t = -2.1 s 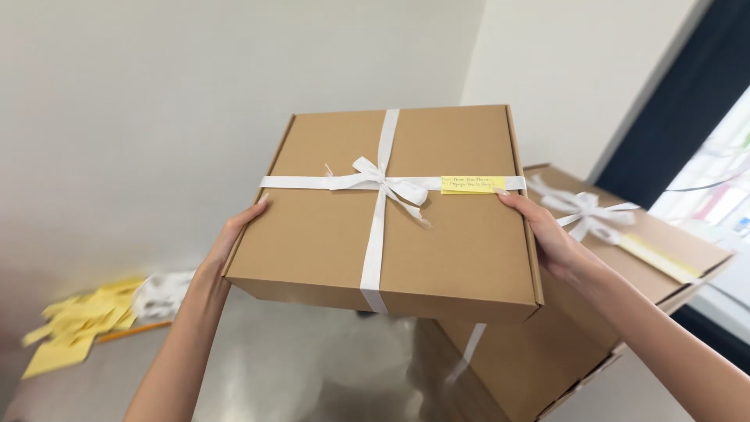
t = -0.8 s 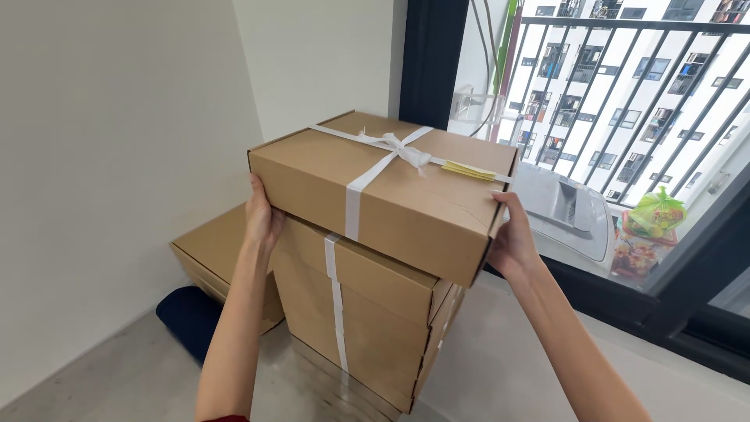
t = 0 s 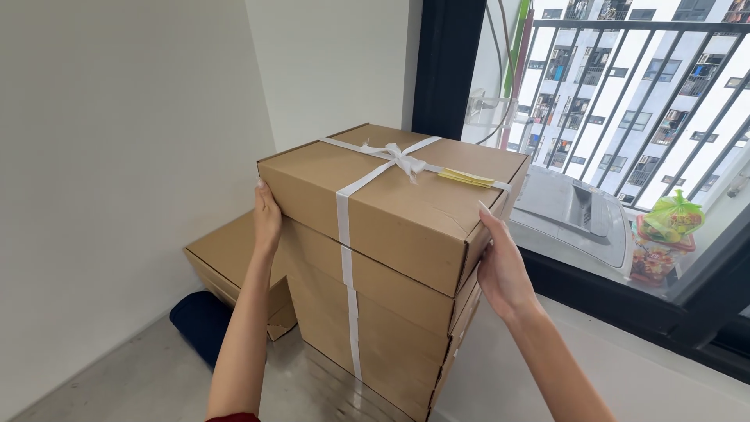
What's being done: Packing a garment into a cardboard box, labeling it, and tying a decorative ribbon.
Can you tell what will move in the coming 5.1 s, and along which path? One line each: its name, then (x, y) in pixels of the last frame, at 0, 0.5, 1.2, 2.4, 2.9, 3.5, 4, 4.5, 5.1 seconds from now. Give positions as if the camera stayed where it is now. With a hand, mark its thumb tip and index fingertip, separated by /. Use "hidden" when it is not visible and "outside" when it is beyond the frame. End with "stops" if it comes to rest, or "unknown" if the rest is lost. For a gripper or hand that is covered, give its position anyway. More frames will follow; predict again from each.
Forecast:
cardboard box with white bow and yellow label: (393, 197) (424, 191) (510, 211) stops
plain cardboard mailer box: (232, 252) (232, 252) (232, 252) (232, 252) (232, 252) (232, 252) (232, 252) (392, 173) (228, 166)
left hand: (258, 177)/(275, 183) (308, 108)/(313, 129) (242, 141)/(251, 154) (145, 224)/(151, 234) (148, 237)/(153, 245) (240, 212)/(249, 223) (283, 223)/(290, 231) (284, 223)/(290, 231) (189, 222)/(161, 247)
right hand: (476, 196)/(492, 206) (466, 125)/(511, 122) (310, 147)/(308, 147) (211, 262)/(221, 252) (227, 267)/(233, 258) (379, 264)/(373, 273) (401, 237)/(393, 268) (374, 224)/(367, 242) (205, 232)/(204, 252)

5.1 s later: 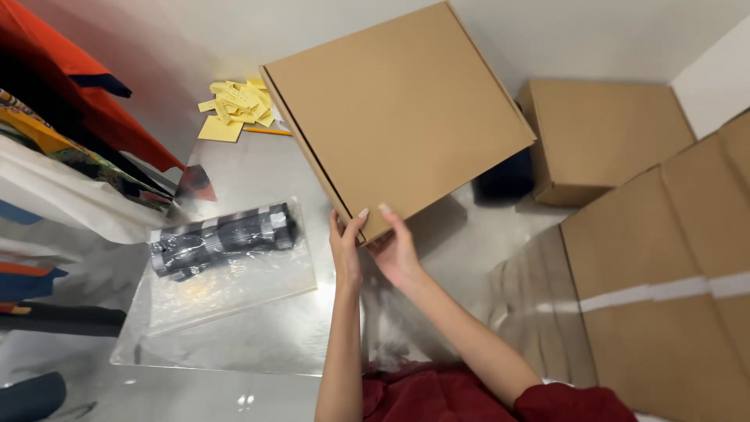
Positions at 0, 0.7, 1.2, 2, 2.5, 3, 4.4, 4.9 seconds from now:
plain cardboard mailer box: (396, 117) (434, 228) (442, 270) (443, 294) (449, 262) (437, 222) stops
rolled plaid garment in clear plastic bag: (225, 250) (225, 250) (225, 250) (225, 250) (225, 250) (225, 250) (225, 250) (204, 269)
left hand: (370, 203)/(337, 203) (342, 289)/(338, 273) (358, 346)/(352, 333) (348, 311)/(332, 290) (343, 209)/(328, 193) (356, 134)/(358, 125) (115, 336)/(125, 326) (156, 269)/(159, 277)
right hand: (383, 205)/(377, 210) (527, 301)/(500, 309) (543, 361)/(513, 362) (608, 366)/(582, 350) (621, 288)/(606, 268) (611, 206)/(600, 198) (287, 294)/(291, 310) (301, 252)/(331, 249)

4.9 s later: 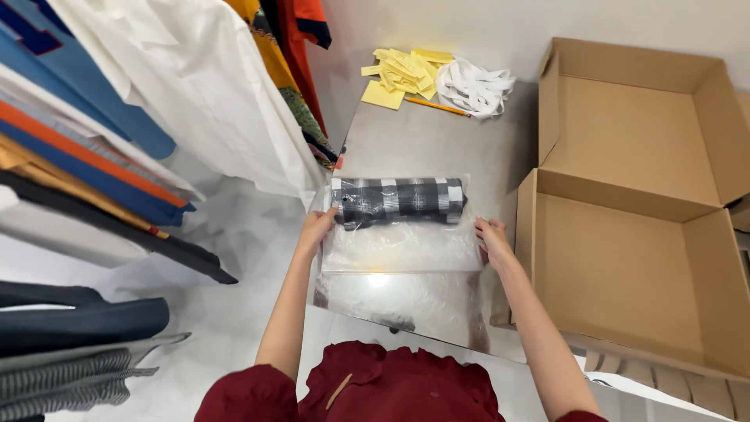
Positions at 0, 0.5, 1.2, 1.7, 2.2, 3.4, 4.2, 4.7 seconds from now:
plain cardboard mailer box: (633, 217) (633, 217) (633, 217) (633, 217) (633, 217) (579, 193) (662, 259) (564, 240)
rolled plaid garment in clear plastic bag: (398, 213) (398, 216) (621, 222) outside outside outside outside hidden
left hand: (337, 207)/(328, 216) (347, 205)/(337, 216) (443, 210)/(435, 204) (545, 241)/(533, 232) (555, 187)/(533, 168) (496, 169)/(488, 166) (562, 210)/(553, 164) (470, 297)/(488, 274)
right hand: (475, 216)/(493, 221) (456, 210)/(457, 213) (603, 200)/(593, 193) (677, 272)/(671, 273) (719, 260)/(730, 237) (667, 222)/(668, 207) outside (670, 359)/(665, 329)

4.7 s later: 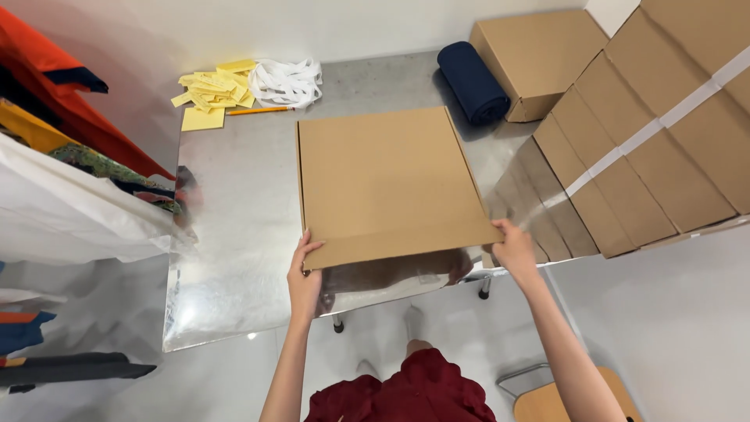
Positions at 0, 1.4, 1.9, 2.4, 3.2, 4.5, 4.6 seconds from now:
plain cardboard mailer box: (389, 188) (381, 171) (375, 165) (367, 164) stops
long white ribbon: (286, 83) (286, 83) (286, 83) (286, 83) (286, 83) (413, 213) (424, 238)
left hand: (318, 272)/(323, 246) (336, 248)/(327, 230) (310, 197)/(305, 189) (280, 148)/(277, 145) (272, 108)/(274, 108) (384, 189)/(394, 196) (373, 211)/(384, 217)
right hand: (499, 244)/(488, 222) (446, 225)/(482, 206) (436, 149)/(447, 143) (388, 106)/(392, 98) (316, 118)/(314, 105) (432, 205)/(434, 224) (448, 224)/(453, 243)

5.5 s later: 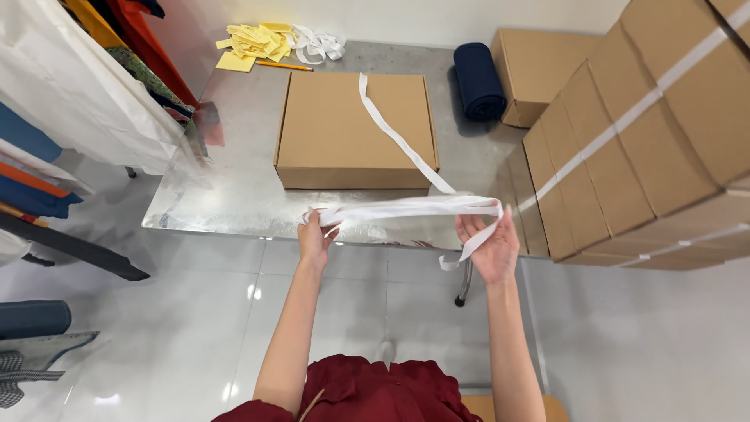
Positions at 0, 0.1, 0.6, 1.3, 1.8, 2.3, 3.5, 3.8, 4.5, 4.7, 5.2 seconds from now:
long white ribbon: (404, 207) (403, 217) (378, 305) (401, 323) (409, 284) (393, 346) (424, 335) (409, 349) (395, 338) (399, 336) (408, 310)
left hand: (312, 210)/(319, 214) (311, 217)/(316, 215) (277, 280)/(296, 277) (405, 334)/(397, 342) (332, 281)/(334, 287) (416, 324)/(403, 325) (404, 339)/(397, 351) (417, 347)/(412, 369) (411, 352)/(404, 364) (401, 347)/(395, 357) (380, 338)/(374, 340)
right hand: (508, 206)/(494, 201) (494, 224)/(481, 221) (448, 303)/(449, 319) (414, 326)/(418, 330) (478, 303)/(491, 290) (417, 343)/(420, 333) (451, 322)/(436, 313) (413, 345)/(407, 362) (409, 331)/(394, 343) (408, 339)/(406, 356) (438, 316)/(446, 310)

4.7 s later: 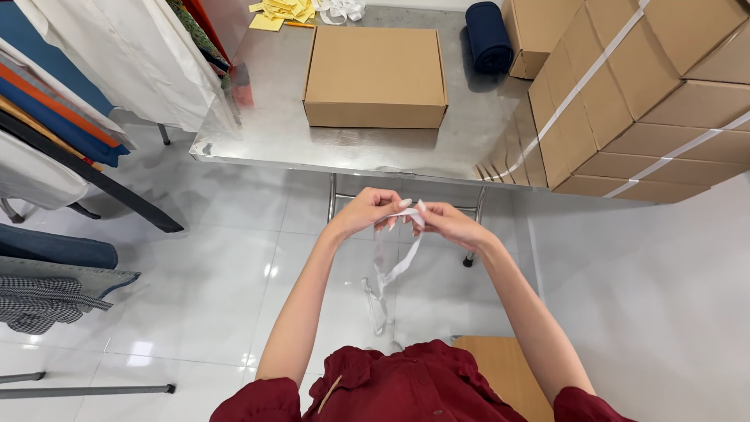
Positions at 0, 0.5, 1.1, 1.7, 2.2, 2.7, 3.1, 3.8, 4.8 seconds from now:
long white ribbon: (408, 218) (417, 205) (413, 176) (395, 200) (410, 194) (415, 189) (410, 192) (408, 194) (385, 158)
left hand: (409, 206)/(404, 217) (392, 206)/(387, 211) (353, 179)/(344, 175) (374, 175)/(357, 198) (400, 189)/(390, 195) (385, 195)/(384, 189) (380, 179)/(382, 172) (384, 201)/(378, 215) (307, 151)/(306, 163)
right hand: (415, 204)/(414, 221) (442, 207)/(449, 200) (480, 181)/(484, 180) (432, 234)/(436, 190) (418, 195)/(423, 200) (441, 193)/(436, 204) (435, 192)/(438, 206) (437, 184)/(444, 195) (463, 158)/(465, 158)

